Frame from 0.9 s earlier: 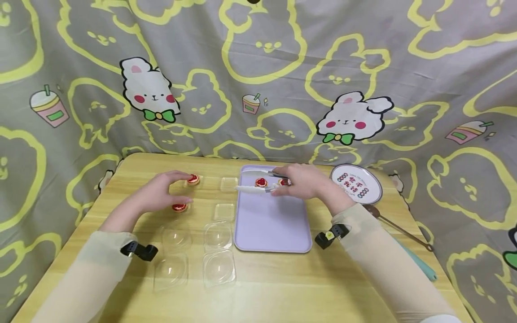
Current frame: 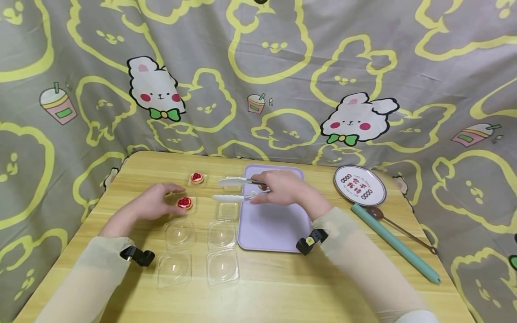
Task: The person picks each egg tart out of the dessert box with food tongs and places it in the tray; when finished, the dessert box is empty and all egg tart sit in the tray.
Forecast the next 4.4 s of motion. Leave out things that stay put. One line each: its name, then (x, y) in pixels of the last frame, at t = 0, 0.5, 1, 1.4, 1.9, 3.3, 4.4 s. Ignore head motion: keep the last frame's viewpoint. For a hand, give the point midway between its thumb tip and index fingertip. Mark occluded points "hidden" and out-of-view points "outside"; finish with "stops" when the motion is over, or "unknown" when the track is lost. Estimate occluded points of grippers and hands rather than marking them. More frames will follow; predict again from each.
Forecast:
white-tipped metal food tongs: (245, 190) (226, 195) (214, 195) (211, 195) (211, 194) (255, 185) (291, 200)
egg tart with red topping: (185, 204) (185, 204) (185, 204) (185, 204) (188, 202) (227, 189) (266, 202)
right hand: (251, 194) (231, 196) (219, 196) (217, 198) (218, 198) (262, 189) (297, 202)

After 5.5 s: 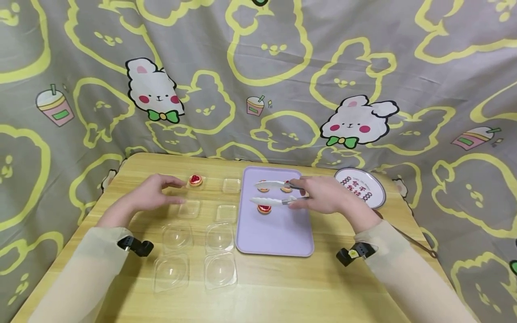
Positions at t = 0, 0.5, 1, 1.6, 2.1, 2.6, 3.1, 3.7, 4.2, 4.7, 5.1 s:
white-tipped metal food tongs: (284, 194) (264, 182) (237, 172) (219, 172) (213, 172) (214, 172) (223, 167) (237, 168) (274, 173) (306, 187) (317, 199)
egg tart with red topping: (195, 180) (195, 180) (195, 180) (195, 180) (195, 180) (195, 178) (200, 174) (211, 173) (244, 178) (276, 189) (287, 201)
left hand: (184, 193) (186, 176) (196, 175) stops
right hand: (289, 195) (269, 183) (242, 172) (224, 175) (220, 175) (222, 175) (227, 169) (243, 169) (280, 175) (314, 190) (324, 202)

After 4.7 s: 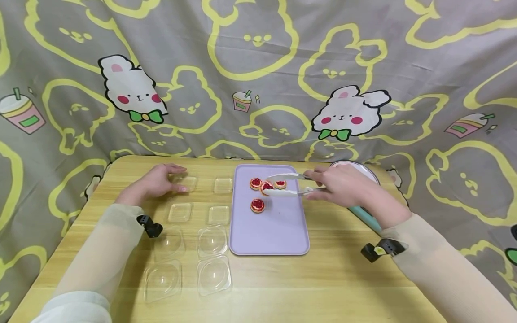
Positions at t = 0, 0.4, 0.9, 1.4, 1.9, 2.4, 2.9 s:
white-tipped metal food tongs: (297, 185) (310, 197) (311, 204) (315, 201) (330, 195) (336, 203) (334, 209)
egg tart with red topping: (267, 188) (279, 199) (282, 207) stops
right hand: (306, 188) (317, 199) (319, 207) (324, 203) (336, 199) (340, 206) (341, 213)

